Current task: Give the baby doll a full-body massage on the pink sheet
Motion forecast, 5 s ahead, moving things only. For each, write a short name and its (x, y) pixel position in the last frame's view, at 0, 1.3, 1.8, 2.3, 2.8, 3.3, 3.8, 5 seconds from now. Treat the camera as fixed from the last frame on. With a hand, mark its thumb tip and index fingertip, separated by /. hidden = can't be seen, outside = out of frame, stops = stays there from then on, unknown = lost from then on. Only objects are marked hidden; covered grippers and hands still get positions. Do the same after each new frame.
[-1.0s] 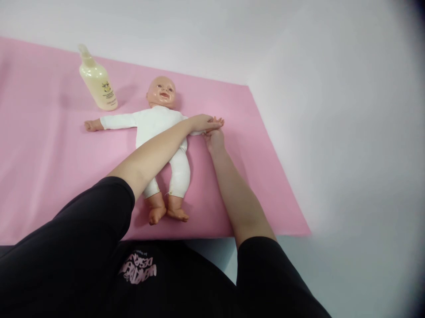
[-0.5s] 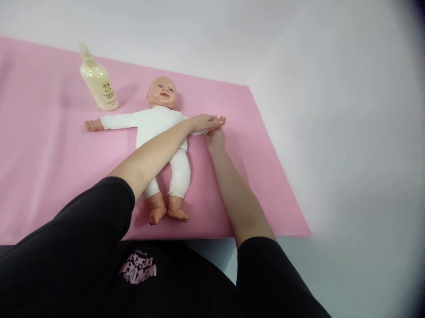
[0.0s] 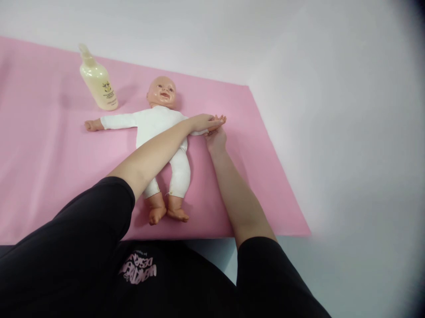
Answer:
left hand: (225, 121)/(215, 131) (219, 130)/(215, 130) (219, 128)/(214, 130) (211, 134)/(215, 132) (212, 134)/(217, 133) (211, 135)/(217, 130) (209, 136)/(218, 129) unknown

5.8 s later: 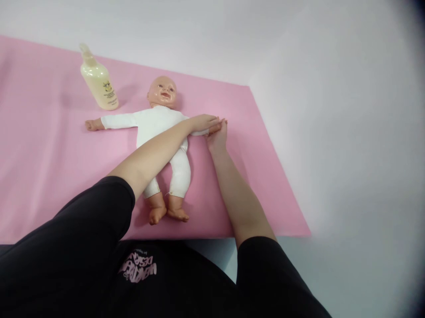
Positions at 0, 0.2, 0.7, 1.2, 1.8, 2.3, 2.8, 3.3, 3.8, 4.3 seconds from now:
left hand: (220, 123)/(217, 128) (217, 120)/(216, 126) (208, 109)/(210, 114) (145, 126)/(147, 123) (118, 122)/(118, 120) (111, 113)/(110, 111) (146, 138)/(141, 137) (153, 145)/(149, 146) (146, 140)/(149, 145) (145, 140)/(148, 146)
right hand: (223, 117)/(214, 118) (217, 119)/(215, 118) (217, 120)/(228, 119) (209, 123)/(226, 118) (210, 125)/(224, 116) (201, 129)/(216, 111) (141, 142)/(122, 123) (137, 145)/(127, 132) stops

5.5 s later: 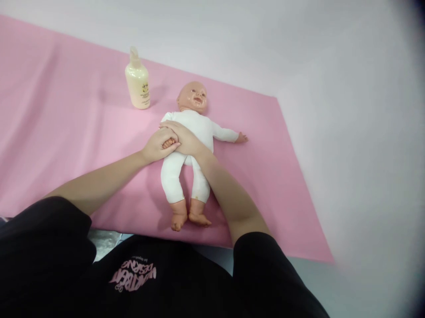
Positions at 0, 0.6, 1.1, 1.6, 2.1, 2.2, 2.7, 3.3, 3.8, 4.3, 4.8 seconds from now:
left hand: (179, 144)/(175, 144) (169, 146)/(175, 142) (168, 134)/(171, 136) (136, 113)/(136, 113) (166, 148)/(161, 137) (171, 158)/(165, 143) (180, 178)/(189, 198) (184, 180)/(195, 192) (184, 189)/(192, 193) (185, 189)/(195, 192) (183, 185)/(197, 196)
right hand: (165, 143)/(157, 130) (169, 140)/(156, 128) (168, 139)/(160, 125) (175, 178)/(159, 179) (175, 224)/(164, 220) (174, 224)/(169, 224) (168, 226)/(167, 215) (170, 229)/(171, 212) (171, 235)/(171, 218) (171, 237)/(170, 216) (170, 229)/(171, 215)

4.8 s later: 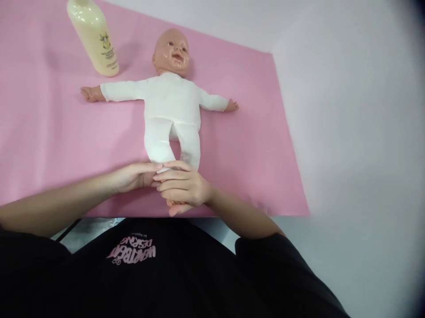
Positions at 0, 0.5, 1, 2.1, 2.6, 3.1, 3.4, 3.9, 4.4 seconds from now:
left hand: (166, 164)/(182, 173) (164, 166)/(175, 184) (168, 171)/(183, 175) (167, 188)/(180, 176) (165, 177)/(173, 162) unknown
right hand: (158, 209)/(159, 195) (159, 202)/(163, 197) (164, 216)/(161, 199) (159, 196)/(150, 181) (162, 186)/(146, 174) (169, 187)/(148, 175) (160, 200)/(146, 182) (155, 206)/(157, 192) (155, 206)/(154, 191)

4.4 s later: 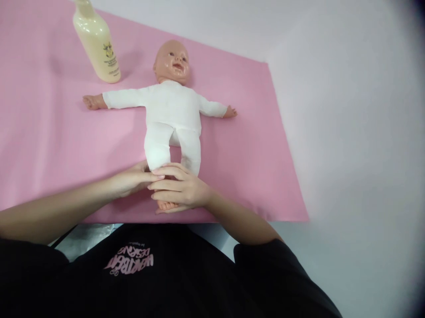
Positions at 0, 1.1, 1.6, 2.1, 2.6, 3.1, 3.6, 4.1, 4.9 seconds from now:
left hand: (168, 178)/(174, 168) (167, 177)/(174, 167) (166, 178)/(173, 168) (166, 178)/(174, 168) (168, 179)/(173, 168) (166, 179)/(173, 168) (161, 155)/(167, 161) (153, 147)/(152, 140) (162, 172)/(165, 155)
right hand: (155, 212)/(154, 197) (155, 210)/(154, 198) (154, 212)/(155, 197) (154, 215)/(154, 196) (155, 211)/(155, 196) (155, 215)/(157, 196) (166, 192)/(171, 190) (161, 190)/(173, 188) (166, 195)/(181, 182)

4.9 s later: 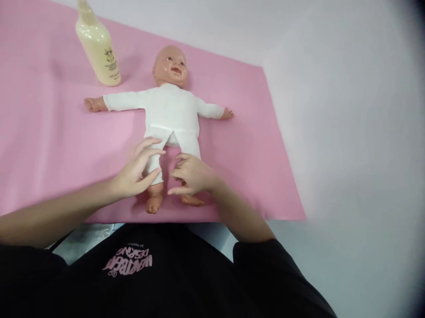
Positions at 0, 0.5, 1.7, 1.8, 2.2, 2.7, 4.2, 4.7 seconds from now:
left hand: (161, 172)/(164, 156) (164, 193)/(166, 194) (165, 197)/(175, 191) (167, 195)/(173, 192) (169, 195)/(172, 194) (168, 194)/(167, 196) (169, 196)/(167, 197) (168, 196)/(177, 197)
right hand: (165, 195)/(180, 183) (181, 181)/(182, 180) (170, 191)/(163, 178) (168, 183)/(164, 179) (160, 196)/(173, 183) (165, 200)/(168, 182) (168, 199)/(168, 197) (163, 211)/(160, 182)

